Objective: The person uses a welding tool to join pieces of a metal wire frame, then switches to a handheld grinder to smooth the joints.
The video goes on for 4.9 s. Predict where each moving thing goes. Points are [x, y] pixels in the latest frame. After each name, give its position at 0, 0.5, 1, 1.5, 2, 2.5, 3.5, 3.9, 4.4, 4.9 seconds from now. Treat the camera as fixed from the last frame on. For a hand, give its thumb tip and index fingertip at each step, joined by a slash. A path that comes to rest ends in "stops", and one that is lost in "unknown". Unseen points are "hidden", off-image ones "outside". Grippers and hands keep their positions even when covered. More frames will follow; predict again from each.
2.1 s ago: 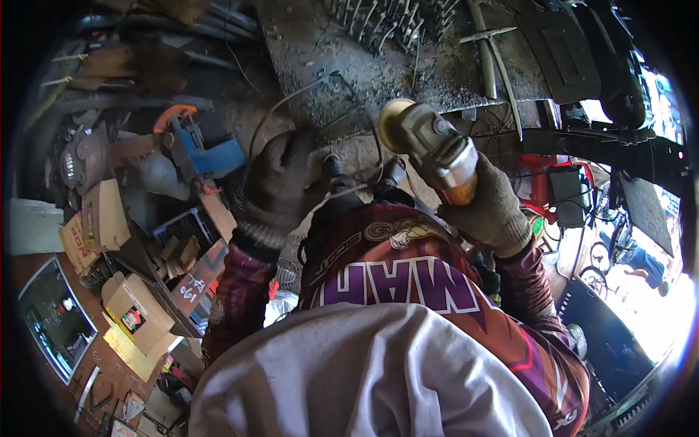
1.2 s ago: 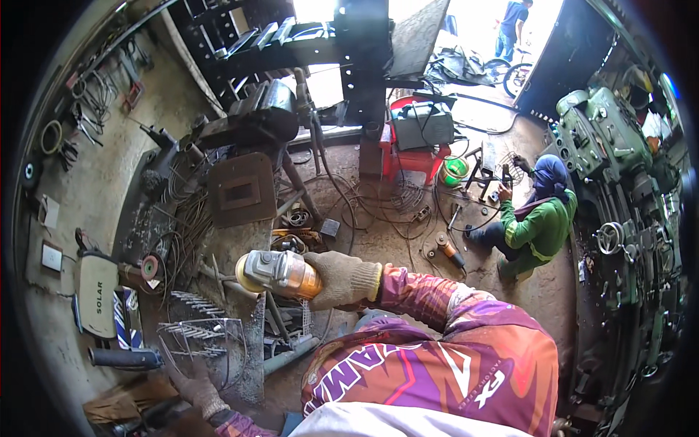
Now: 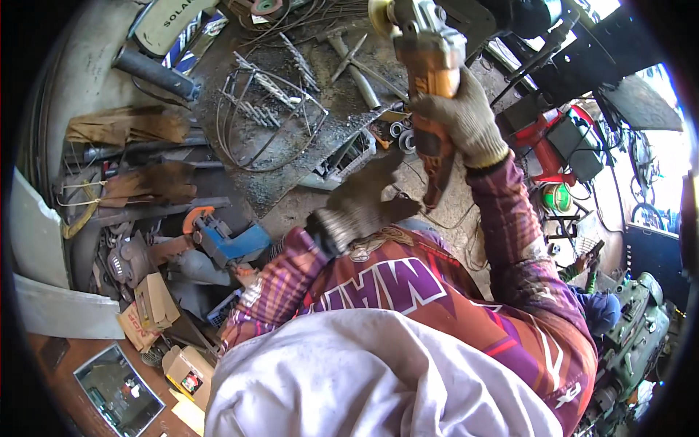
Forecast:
orange angle grinder: [433, 87] [429, 85] [419, 57] [410, 52] [399, 48] [403, 45] [413, 49] stops
curved metal wire frame: [268, 122] [268, 122] [268, 122] [268, 122] [268, 122] [268, 122] [276, 106] [258, 113] [252, 106] [196, 105]
left hand: [414, 202]/[401, 161] [431, 179]/[409, 153] [439, 156]/[434, 136] [455, 115]/[426, 98] [454, 103]/[422, 94] [466, 106]/[434, 97] [257, 131]/[236, 111] [221, 116]/[225, 101] [225, 115]/[229, 97] [191, 109]/[213, 98]
right hand: [416, 100]/[425, 70] [417, 83]/[425, 63] [435, 45]/[402, 34] [395, 52]/[401, 48] [390, 49]/[396, 44] [396, 53]/[414, 51] [429, 73]/[453, 44] [364, 147]/[379, 120] [311, 156]/[313, 129] [312, 145]/[313, 128]

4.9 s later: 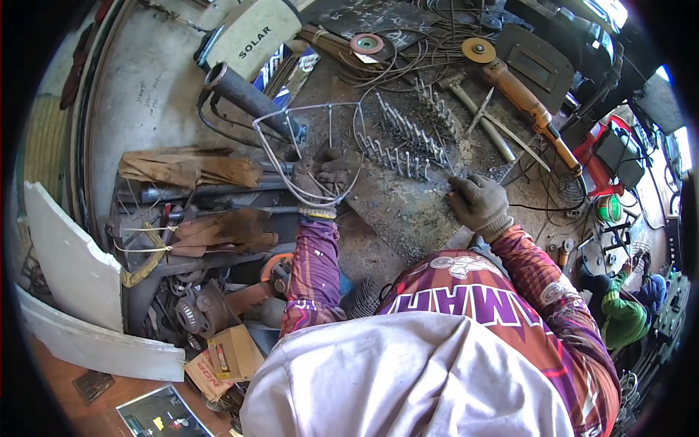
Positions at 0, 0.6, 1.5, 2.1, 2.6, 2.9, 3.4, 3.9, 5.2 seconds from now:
curved metal wire frame: [311, 151] [265, 176] [412, 205] [470, 208] [488, 205] [478, 207] [429, 194] [440, 182] [473, 164]
welding electrode holder with rod: [609, 74] [609, 74] [609, 74] [609, 74] [609, 74] [609, 74] [609, 74] [609, 74] [620, 92]
left hand: [297, 155]/[324, 144] [287, 164]/[318, 147] [358, 217]/[333, 171] [422, 273]/[437, 212] [428, 278]/[473, 220] [416, 274]/[469, 223] [374, 240]/[407, 181] [410, 215]/[433, 160] [442, 164]/[428, 118]
right hand: [453, 196]/[452, 180] [455, 194]/[453, 180] [454, 199]/[449, 184] [456, 205]/[448, 188] [454, 206]/[447, 190] [455, 205]/[448, 190] [492, 188]/[491, 164] [611, 97]/[601, 95] [613, 86]/[615, 86]

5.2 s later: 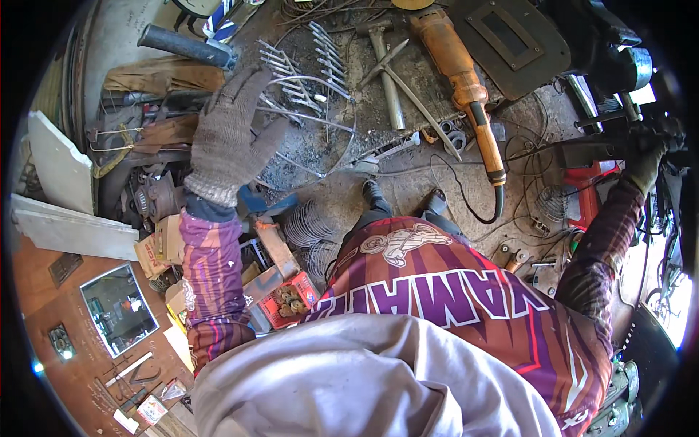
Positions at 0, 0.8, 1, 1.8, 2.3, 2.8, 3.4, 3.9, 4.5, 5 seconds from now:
curved metal wire frame: [295, 126] [277, 138] [262, 141] [267, 135] [260, 165] [263, 177] stops
welding electrode holder with rod: [644, 140] [532, 351] [469, 356] [403, 285] [383, 251] [370, 228] [369, 221] [365, 219] [366, 221] [360, 223]
left hand: [278, 119]/[268, 72] [236, 113]/[247, 81] [224, 112]/[232, 80] [225, 121]/[237, 82] [218, 144]/[225, 107] [221, 163]/[227, 128] [221, 163]/[223, 129] [223, 166]/[225, 131] stops
right hand: [642, 132]/[646, 134] [554, 289]/[555, 279] [509, 298]/[514, 286] [462, 241]/[468, 209] [397, 260]/[422, 220] [365, 254]/[380, 215] [361, 247]/[370, 223] [360, 247]/[370, 216] [369, 241]/[368, 219] [365, 239]/[365, 219]

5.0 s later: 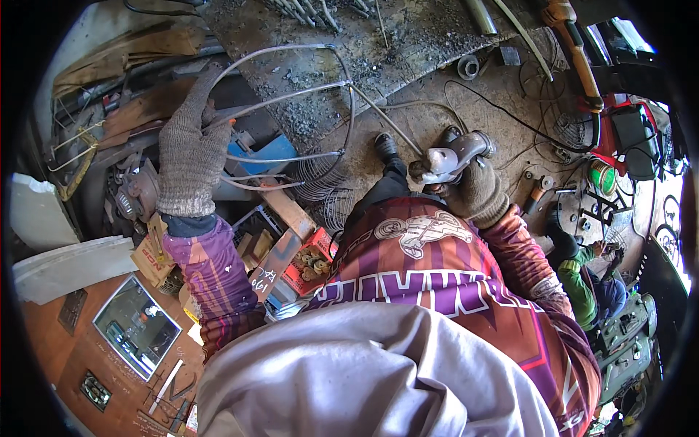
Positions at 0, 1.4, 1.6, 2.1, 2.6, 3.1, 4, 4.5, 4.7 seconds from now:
welding electrode holder with rod: [450, 160] [467, 115] [470, 114] [477, 113] [476, 118] [473, 127] [468, 142] [457, 141] [456, 141]
right hand: [435, 179]/[434, 154] [462, 171]/[465, 138] [460, 174]/[471, 134] [465, 172]/[471, 136] [463, 174]/[467, 139] [457, 170]/[466, 124] [449, 185]/[461, 146] [439, 183]/[454, 142] [438, 183]/[453, 143]

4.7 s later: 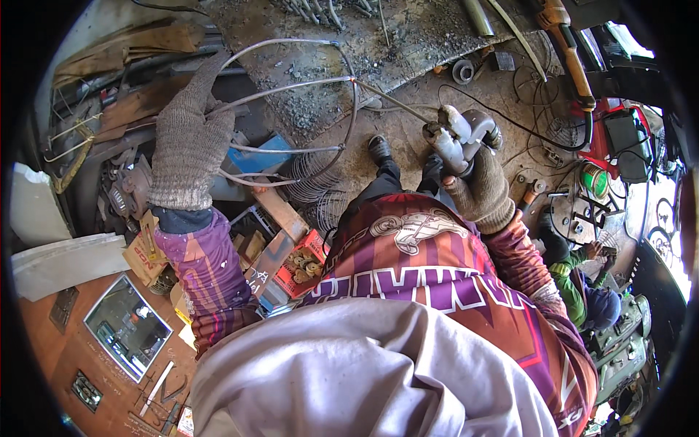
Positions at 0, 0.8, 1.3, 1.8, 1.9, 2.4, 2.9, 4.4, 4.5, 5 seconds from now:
welding electrode holder with rod: [455, 140] [479, 135] [467, 139] [459, 141] [459, 142] [456, 140] [479, 136] [460, 130] [459, 128] [471, 113]
right hand: [438, 180]/[452, 142] [456, 175]/[462, 127] [449, 181]/[452, 137] [444, 177]/[450, 135] [448, 171]/[447, 135] [440, 182]/[450, 144] [461, 174]/[462, 132] [449, 165]/[442, 138] [448, 168]/[448, 139] [461, 164]/[463, 126]

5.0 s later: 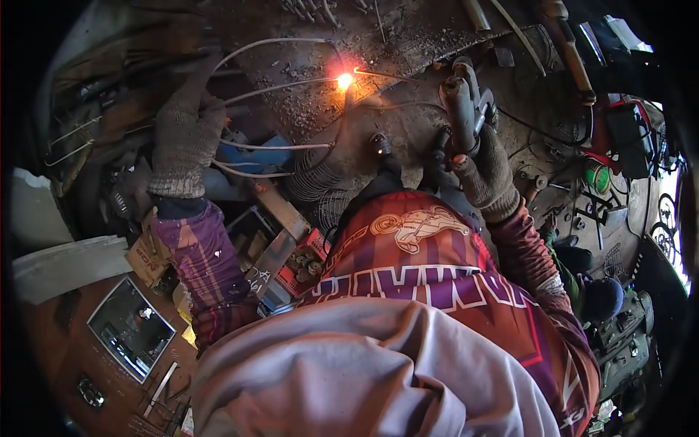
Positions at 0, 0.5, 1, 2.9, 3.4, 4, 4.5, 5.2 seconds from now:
curved metal wire frame: [280, 107] [280, 106] [274, 109] [281, 106] [277, 114] [276, 121] [252, 95] [263, 98]
welding electrode holder with rod: [463, 107] [455, 104] [451, 106] [480, 96] [493, 96] [505, 105] [513, 102] [511, 103]
left hand: [215, 106]/[217, 61] [211, 107]/[217, 59] [212, 98]/[214, 67] [219, 108]/[221, 60] [217, 111]/[213, 71] [194, 120]/[184, 83] [189, 116]/[170, 79] [199, 121]/[180, 95]
right hand: [453, 159]/[456, 121] [449, 158]/[452, 133] [446, 157]/[448, 125] [465, 153]/[467, 111] [477, 153]/[475, 114] [490, 150]/[486, 112] [498, 142]/[491, 110] [494, 141]/[487, 110]

